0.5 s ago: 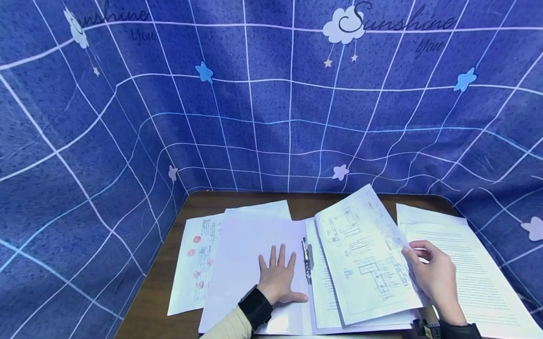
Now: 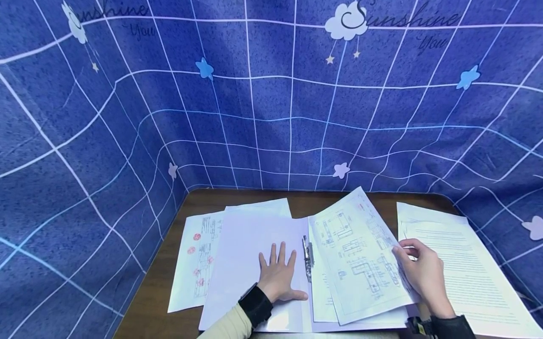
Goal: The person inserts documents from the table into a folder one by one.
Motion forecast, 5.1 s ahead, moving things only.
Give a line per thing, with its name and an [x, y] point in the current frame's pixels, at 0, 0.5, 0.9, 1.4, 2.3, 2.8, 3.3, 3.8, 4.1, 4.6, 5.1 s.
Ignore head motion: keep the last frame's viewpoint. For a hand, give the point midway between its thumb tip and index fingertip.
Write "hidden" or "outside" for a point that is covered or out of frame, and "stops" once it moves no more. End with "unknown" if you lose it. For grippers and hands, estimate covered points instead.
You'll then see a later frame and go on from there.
technical drawing sheet: [361, 257] [373, 255] [372, 249] [355, 253] [352, 263] stops
right hand: [391, 247] [403, 242] [403, 238] [384, 242] [381, 257] [382, 255] [384, 251] [384, 255] [386, 254] [380, 257] [380, 257]

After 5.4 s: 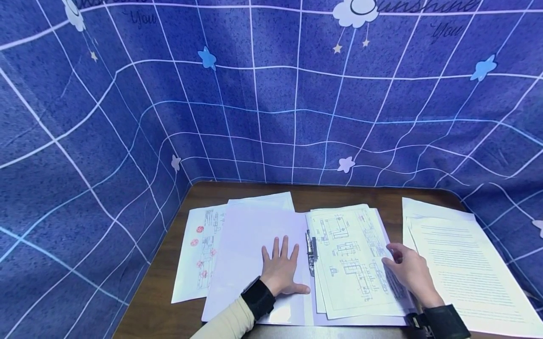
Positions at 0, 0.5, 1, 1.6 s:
right hand: [382, 253] [382, 255] [383, 254] [394, 247]

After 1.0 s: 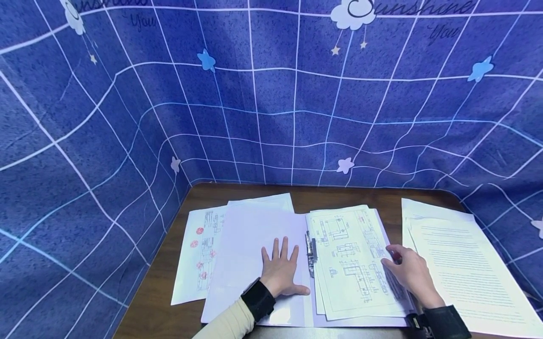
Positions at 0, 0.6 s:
right hand: [382, 255] [393, 248]

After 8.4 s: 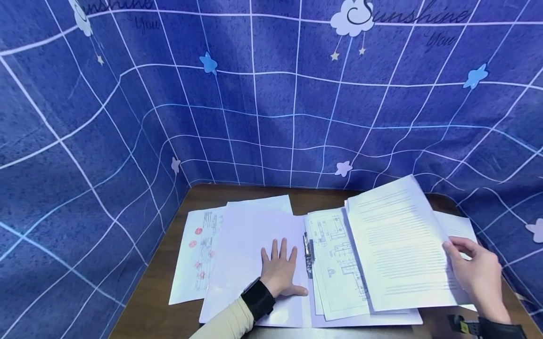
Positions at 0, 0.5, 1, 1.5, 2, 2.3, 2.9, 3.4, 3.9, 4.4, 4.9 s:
printed text sheet: [403, 248] [379, 252] [362, 255] [357, 257] stops
right hand: [444, 241] [412, 243] [391, 243] [384, 247] [382, 249] [382, 252] [382, 254] stops

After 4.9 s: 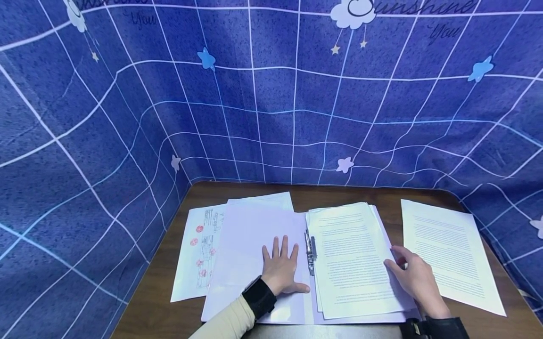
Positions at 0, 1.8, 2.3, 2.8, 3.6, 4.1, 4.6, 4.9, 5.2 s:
right hand: [385, 255] [503, 265] [505, 265] [498, 266] [482, 275] [476, 276] stops

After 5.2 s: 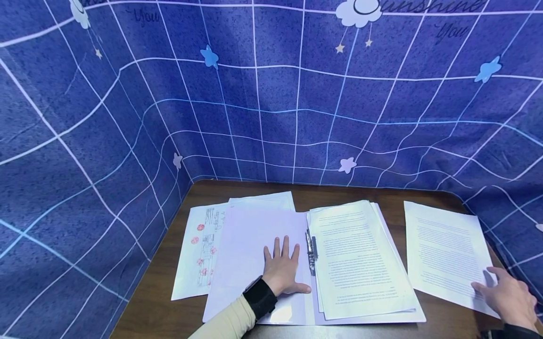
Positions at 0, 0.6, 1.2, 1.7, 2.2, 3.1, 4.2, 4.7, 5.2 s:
printed text sheet: [451, 256] [453, 256] [468, 239] [470, 230] [473, 222] [457, 223] [409, 235] [389, 241] [373, 246]
right hand: [480, 281] [493, 275] [511, 256] unknown

